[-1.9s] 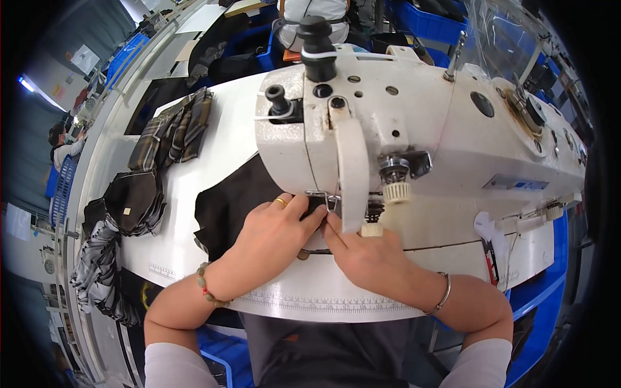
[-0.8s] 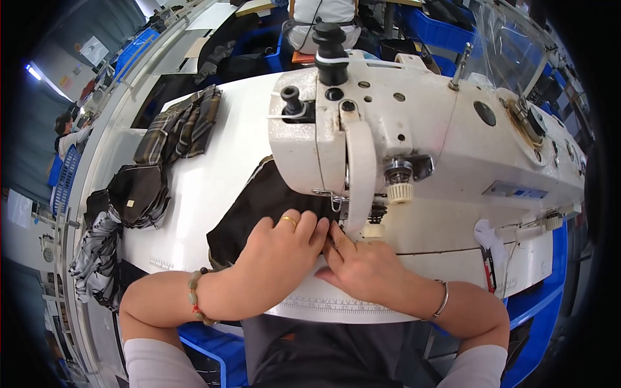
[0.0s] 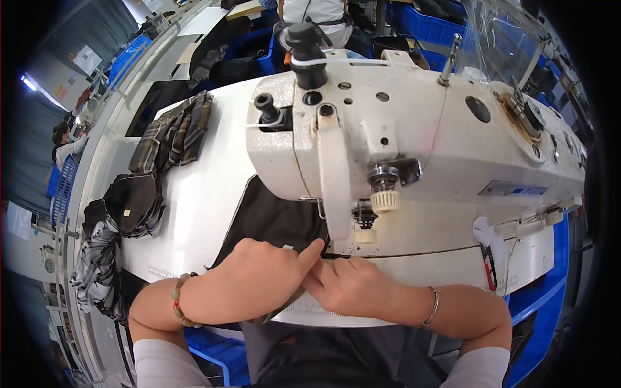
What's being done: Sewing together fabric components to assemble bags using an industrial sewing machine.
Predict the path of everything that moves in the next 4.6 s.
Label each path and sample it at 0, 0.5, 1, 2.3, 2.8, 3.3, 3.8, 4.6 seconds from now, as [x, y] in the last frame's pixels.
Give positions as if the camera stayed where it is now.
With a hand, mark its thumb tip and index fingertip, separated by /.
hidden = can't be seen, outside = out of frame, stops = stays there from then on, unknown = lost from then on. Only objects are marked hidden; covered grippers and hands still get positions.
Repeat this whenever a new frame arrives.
dark brown fabric bag panel with label: [275, 242] [275, 252] [279, 252] [284, 215] [283, 206] stops
left hand: [285, 274]/[312, 240] [301, 279]/[317, 247] [309, 279]/[320, 246] [310, 267]/[325, 229] [301, 264]/[315, 247] [304, 274]/[318, 261] [278, 295]/[283, 289] [295, 283]/[321, 272]
right hand: [319, 280]/[317, 268] [332, 294]/[328, 278] [337, 297]/[333, 285] [336, 279]/[333, 264] [335, 279]/[334, 265] [335, 287]/[336, 279] [334, 290]/[340, 280] [334, 296]/[336, 284]

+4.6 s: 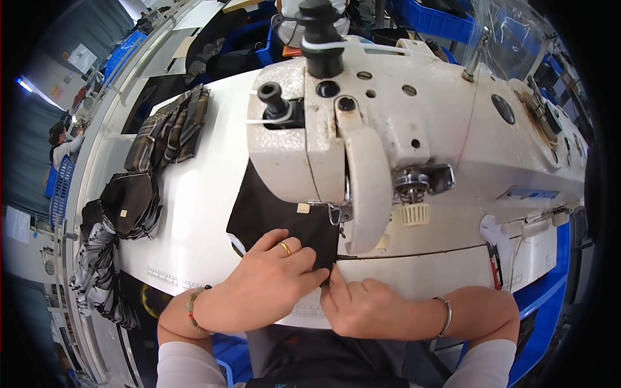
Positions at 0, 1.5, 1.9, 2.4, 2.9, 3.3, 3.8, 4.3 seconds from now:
dark brown fabric bag panel with label: [286, 207] [281, 174] [284, 175] [281, 173] [283, 177] [282, 167] [277, 160] [275, 165]
left hand: [300, 285]/[326, 273] [314, 242]/[333, 225] [311, 244]/[331, 228] [310, 246]/[325, 228] [320, 249]/[323, 239] [320, 236]/[330, 219] [317, 223]/[326, 212] [322, 215]/[322, 209]
right hand: [340, 297]/[341, 285] [345, 265]/[338, 245] [342, 271]/[332, 250] [336, 275]/[326, 255] [339, 278]/[334, 262] [342, 260]/[335, 242] stops

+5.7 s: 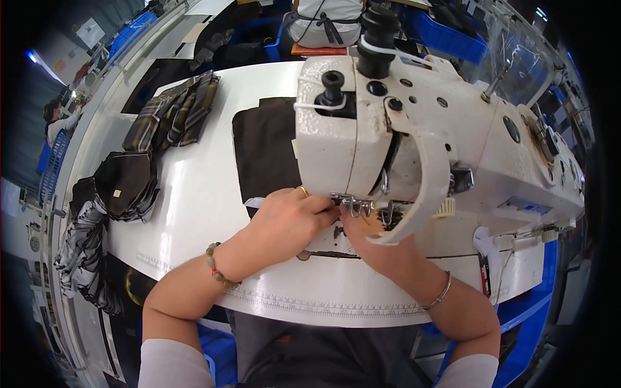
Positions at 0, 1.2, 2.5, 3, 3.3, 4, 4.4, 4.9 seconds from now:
dark brown fabric bag panel with label: [283, 155] [283, 155] [255, 193] [257, 191] [256, 198] [258, 191] stops
left hand: [316, 229]/[333, 212] [319, 224]/[334, 211] [324, 233]/[332, 218] [313, 246]/[325, 231] [317, 248]/[326, 231] [317, 238]/[326, 222] [316, 242]/[321, 230] [315, 245]/[317, 237]
right hand: [343, 224]/[354, 222] [346, 234]/[337, 223] [352, 251]/[338, 231] [346, 266]/[334, 247] [345, 265]/[334, 244] [353, 251]/[340, 233] [351, 261]/[338, 238] [355, 251]/[344, 233]

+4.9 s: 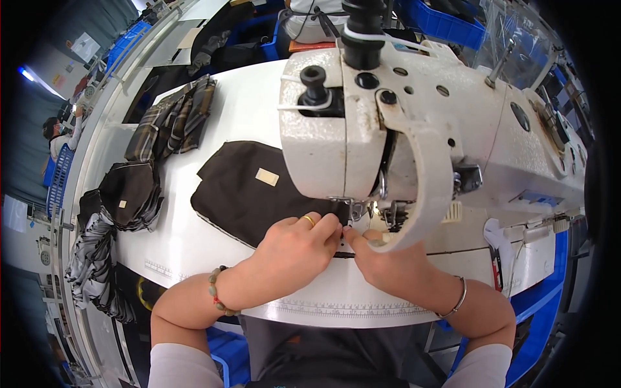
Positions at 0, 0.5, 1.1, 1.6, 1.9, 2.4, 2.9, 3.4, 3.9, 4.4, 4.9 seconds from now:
dark brown fabric bag panel with label: [262, 194] [260, 189] [284, 269] [309, 286] [311, 294] [312, 298] [310, 299] [284, 296] [274, 231] [272, 196] [273, 187]
left hand: [322, 246]/[324, 238] [326, 232]/[326, 226] [293, 256]/[271, 229] [310, 241]/[297, 211] [315, 255]/[307, 227] [333, 255]/[329, 238] [334, 250]/[337, 243] [328, 261]/[332, 259] [316, 201]/[315, 171] [323, 208]/[333, 193] [329, 206]/[336, 186]
right hand: [363, 250]/[351, 232] [361, 233]/[356, 230] [329, 257]/[347, 243] [347, 248]/[358, 242] [351, 248]/[367, 244] [354, 252]/[370, 251] [355, 249]/[362, 232] [357, 260]/[336, 256] [359, 244]/[342, 227] [352, 228]/[340, 211] [354, 233]/[343, 217]

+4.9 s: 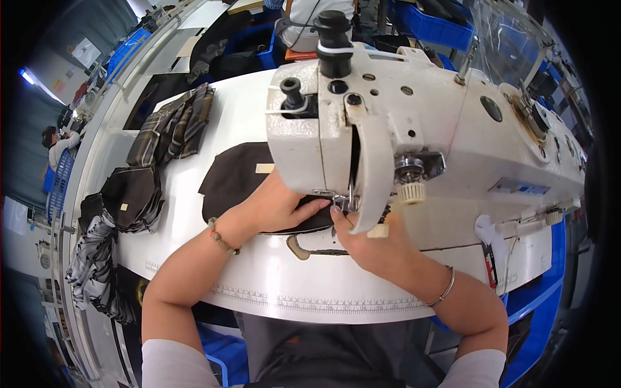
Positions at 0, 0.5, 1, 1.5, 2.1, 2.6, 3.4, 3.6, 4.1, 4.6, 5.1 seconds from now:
dark brown fabric bag panel with label: [270, 188] [268, 185] [267, 182] [264, 192] [279, 242] [286, 241] [284, 246] [284, 245] [288, 226] [289, 194] [291, 194]
left hand: [322, 206]/[329, 186] [316, 241]/[325, 228] [314, 236]/[325, 222] [316, 229]/[329, 212] [325, 247]/[335, 218] [320, 297]/[328, 261] [302, 322]/[302, 315] [308, 308]/[313, 292] [323, 265]/[337, 244] [322, 226]/[333, 209] [309, 263]/[324, 252]
right hand: [348, 232]/[337, 217] [352, 232]/[340, 223] [353, 234]/[337, 219] [366, 226]/[355, 217] [363, 229]/[350, 217] [356, 233]/[345, 220] [333, 308]/[340, 303] [335, 311]/[333, 303] [342, 288]/[340, 279] [343, 254]/[337, 244] [359, 259]/[346, 248]

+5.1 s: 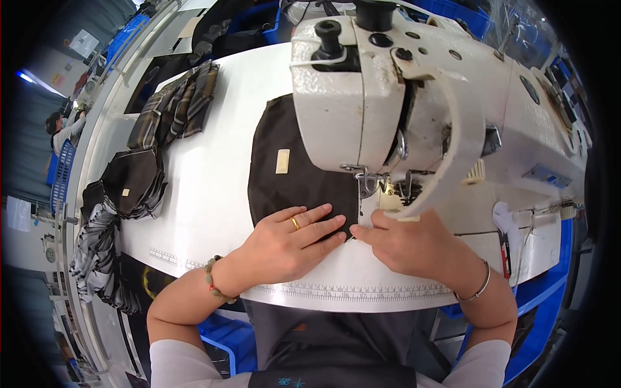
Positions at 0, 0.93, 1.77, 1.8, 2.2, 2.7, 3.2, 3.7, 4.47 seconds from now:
dark brown fabric bag panel with label: [303, 173] [304, 162] [297, 148] [294, 149] [281, 166] [276, 188] [282, 193] [273, 216] [531, 329]
left hand: [322, 247]/[339, 235] [320, 236]/[344, 222] [332, 214]/[346, 192] [333, 215]/[346, 192] [344, 225]/[343, 192] [352, 243]/[344, 201] [355, 239]/[354, 196] [337, 253]/[342, 224] [204, 328]/[183, 284]
right hand: [375, 243]/[361, 231] [378, 235]/[357, 224] [377, 208]/[359, 196] [376, 207]/[359, 196] [379, 207]/[376, 205] [375, 217]/[361, 203] [373, 210]/[375, 206] [365, 221]/[358, 201] [528, 366]/[535, 360]

